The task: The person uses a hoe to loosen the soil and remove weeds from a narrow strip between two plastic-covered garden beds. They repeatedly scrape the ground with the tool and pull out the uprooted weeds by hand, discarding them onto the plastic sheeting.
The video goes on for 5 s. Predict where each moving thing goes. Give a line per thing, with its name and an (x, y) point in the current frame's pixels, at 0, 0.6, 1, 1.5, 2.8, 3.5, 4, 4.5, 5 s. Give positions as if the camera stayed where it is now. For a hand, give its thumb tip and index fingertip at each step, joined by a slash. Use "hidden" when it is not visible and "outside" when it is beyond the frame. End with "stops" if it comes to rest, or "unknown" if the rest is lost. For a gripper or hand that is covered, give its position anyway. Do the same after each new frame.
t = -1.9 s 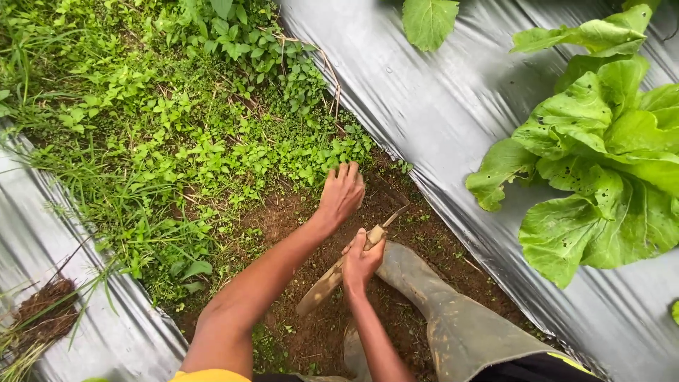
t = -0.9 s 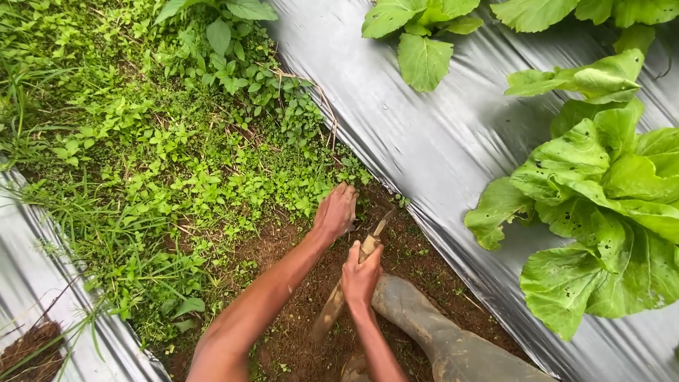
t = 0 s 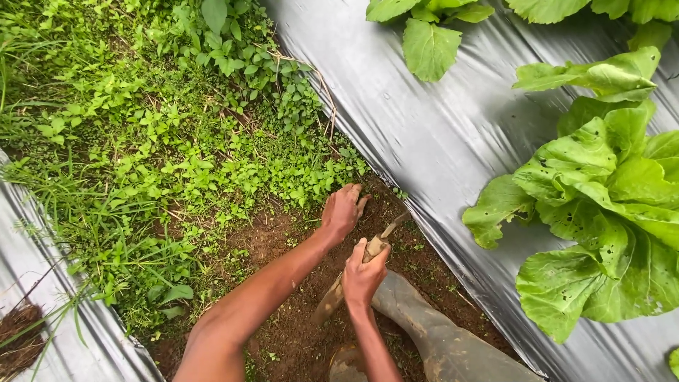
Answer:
wooden-handled hand hoe: (371, 250) (373, 251) (367, 252) (372, 248) (356, 235) (347, 231) (343, 239) (359, 249) (359, 251)
left hand: (365, 210)/(360, 204) (351, 202)/(351, 195) (348, 191)/(343, 173) (352, 190)/(341, 180) (328, 198)/(323, 191) (321, 206)/(322, 199) (316, 205)/(312, 197) (334, 205)/(328, 188) (338, 206)/(336, 199)
right hand: (361, 245)/(365, 243) (362, 245)/(363, 248) (355, 247)/(358, 250) (361, 243)/(363, 245) (346, 232)/(347, 234) (337, 232)/(338, 235) (334, 239)/(333, 244) (353, 242)/(352, 249) (350, 245)/(350, 245)

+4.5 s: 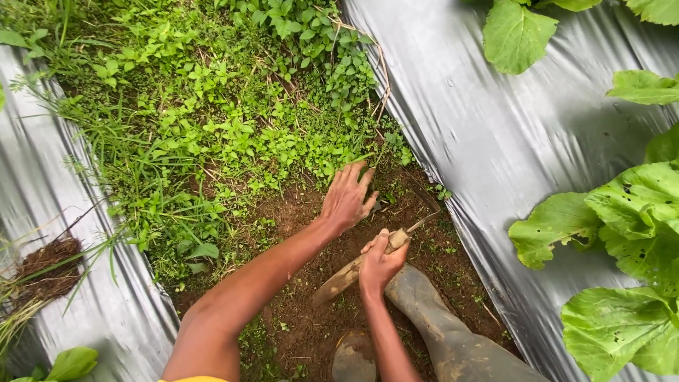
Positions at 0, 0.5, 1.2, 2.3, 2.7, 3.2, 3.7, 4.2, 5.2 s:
wooden-handled hand hoe: (394, 242) (393, 243) (387, 241) (376, 233) (374, 236) (371, 249) (370, 237) (373, 231) (380, 237)
left hand: (375, 192)/(371, 172) (376, 193)/(375, 184) (362, 198)/(360, 182) (354, 192)/(362, 189) (343, 198)/(344, 185) (337, 192)/(343, 195) (336, 195)/(341, 195) (328, 195)/(332, 198) (325, 195)/(327, 198)
right hand: (388, 234)/(386, 241) (384, 236)/(385, 236) (377, 236)/(379, 238) (366, 232)/(367, 232) (364, 235)/(365, 235) (360, 244)/(360, 248) (357, 232)/(356, 235) (363, 225)/(357, 228) (370, 227)/(366, 234)

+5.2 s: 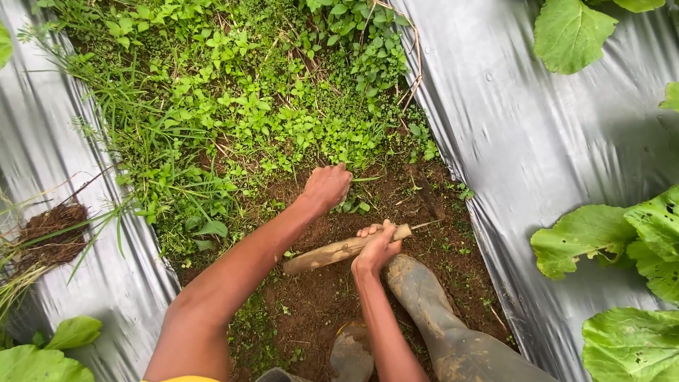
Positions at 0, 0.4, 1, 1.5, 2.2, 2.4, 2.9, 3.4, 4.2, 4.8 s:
wooden-handled hand hoe: (398, 232) (396, 228) (387, 226) (377, 235) (377, 238) (391, 218) (393, 219) (389, 216) (384, 221) (387, 223)
left hand: (342, 183)/(343, 186) (338, 188)/(336, 190) (329, 197)/(328, 180) (361, 177)/(358, 164) (330, 177)/(336, 178) (331, 179)/(337, 182) (328, 181)/(332, 187) (331, 183)/(332, 169) (344, 193)/(344, 181) (345, 190)/(345, 179)
right hand: (388, 221)/(383, 228) (385, 217)/(383, 223) (377, 218)/(372, 221) (366, 227)/(360, 234) (365, 227)/(362, 233) (381, 207)/(374, 212) (387, 207)/(376, 213) (378, 208)/(376, 211) (374, 216)/(369, 220) (376, 215)/(371, 217)

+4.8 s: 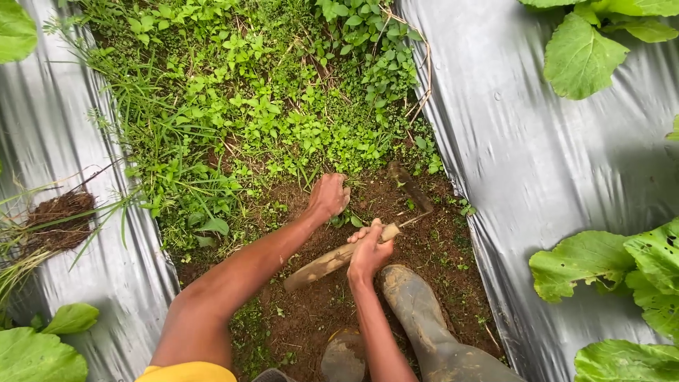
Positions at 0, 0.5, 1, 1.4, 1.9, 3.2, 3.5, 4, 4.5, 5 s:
wooden-handled hand hoe: (387, 232) (375, 231) (368, 233) (364, 232) (359, 248) (401, 254) (404, 253) (400, 257) (391, 251) (368, 248)
left hand: (348, 196)/(348, 186) (343, 194)/(343, 186) (341, 192)/(341, 187) (341, 197)/(340, 194) (322, 200)/(321, 207) (380, 207)/(373, 200) (374, 204)/(375, 203) (353, 207)/(360, 204) (332, 203)/(344, 193) (332, 206)/(325, 203)
right hand: (376, 224)/(372, 225) (364, 223)/(358, 230) (357, 230)/(354, 236) (352, 228)/(348, 234) (347, 240)/(341, 246) (390, 243)/(386, 249) (393, 243)/(389, 250) (390, 246)/(385, 252) (380, 239)/(375, 248) (357, 236)/(351, 244)

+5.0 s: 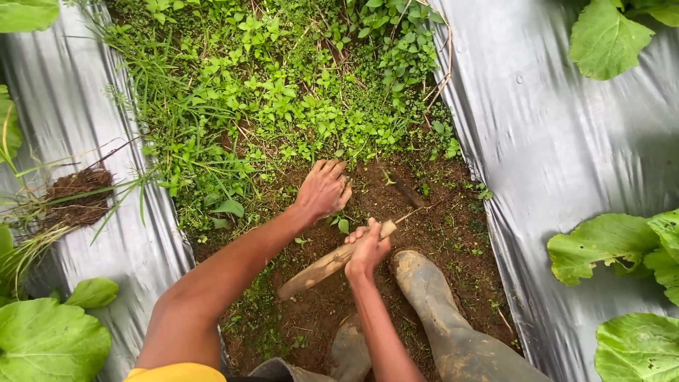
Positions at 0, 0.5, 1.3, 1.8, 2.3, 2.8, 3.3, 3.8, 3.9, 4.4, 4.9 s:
wooden-handled hand hoe: (385, 229) (386, 231) (396, 228) (396, 228) (379, 230) (365, 235) (359, 234) (361, 252) (365, 251) (366, 245) (413, 245)
left hand: (349, 188)/(341, 186) (359, 197)/(356, 176) (352, 192)/(354, 191) (351, 192)/(355, 188) (326, 195)/(331, 195) (329, 194)/(329, 193) (322, 193)/(330, 186) (340, 179)/(336, 178) (344, 186)/(344, 176) (337, 205)/(338, 193) (360, 238)/(376, 219)
right hand: (374, 218)/(367, 225) (374, 222)/(369, 227) (384, 218)/(378, 225) (384, 218)/(378, 225) (366, 220)/(362, 225) (351, 227)/(348, 236) (345, 230)/(340, 234) (348, 244)/(345, 250) (352, 245)/(348, 251) (354, 246)/(350, 252) (398, 235)/(396, 243)

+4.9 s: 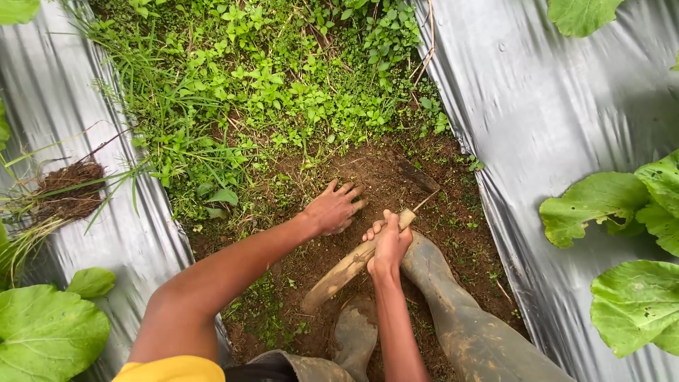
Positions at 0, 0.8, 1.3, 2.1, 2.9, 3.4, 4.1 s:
wooden-handled hand hoe: (403, 221) (377, 222) (377, 226) (406, 214) (331, 216) (358, 179) (376, 179)
left hand: (352, 220)/(367, 201) (318, 218)/(318, 208) (331, 195)/(339, 183) (346, 180)/(351, 176) (292, 233)/(285, 232) (260, 206)/(267, 208) (329, 137)/(331, 146)
right hand: (387, 212)/(386, 220) (364, 217)/(361, 223) (362, 222)/(360, 228) (391, 207)/(389, 215) (317, 210)/(315, 219) (345, 170)/(343, 178) (365, 169)/(361, 179)

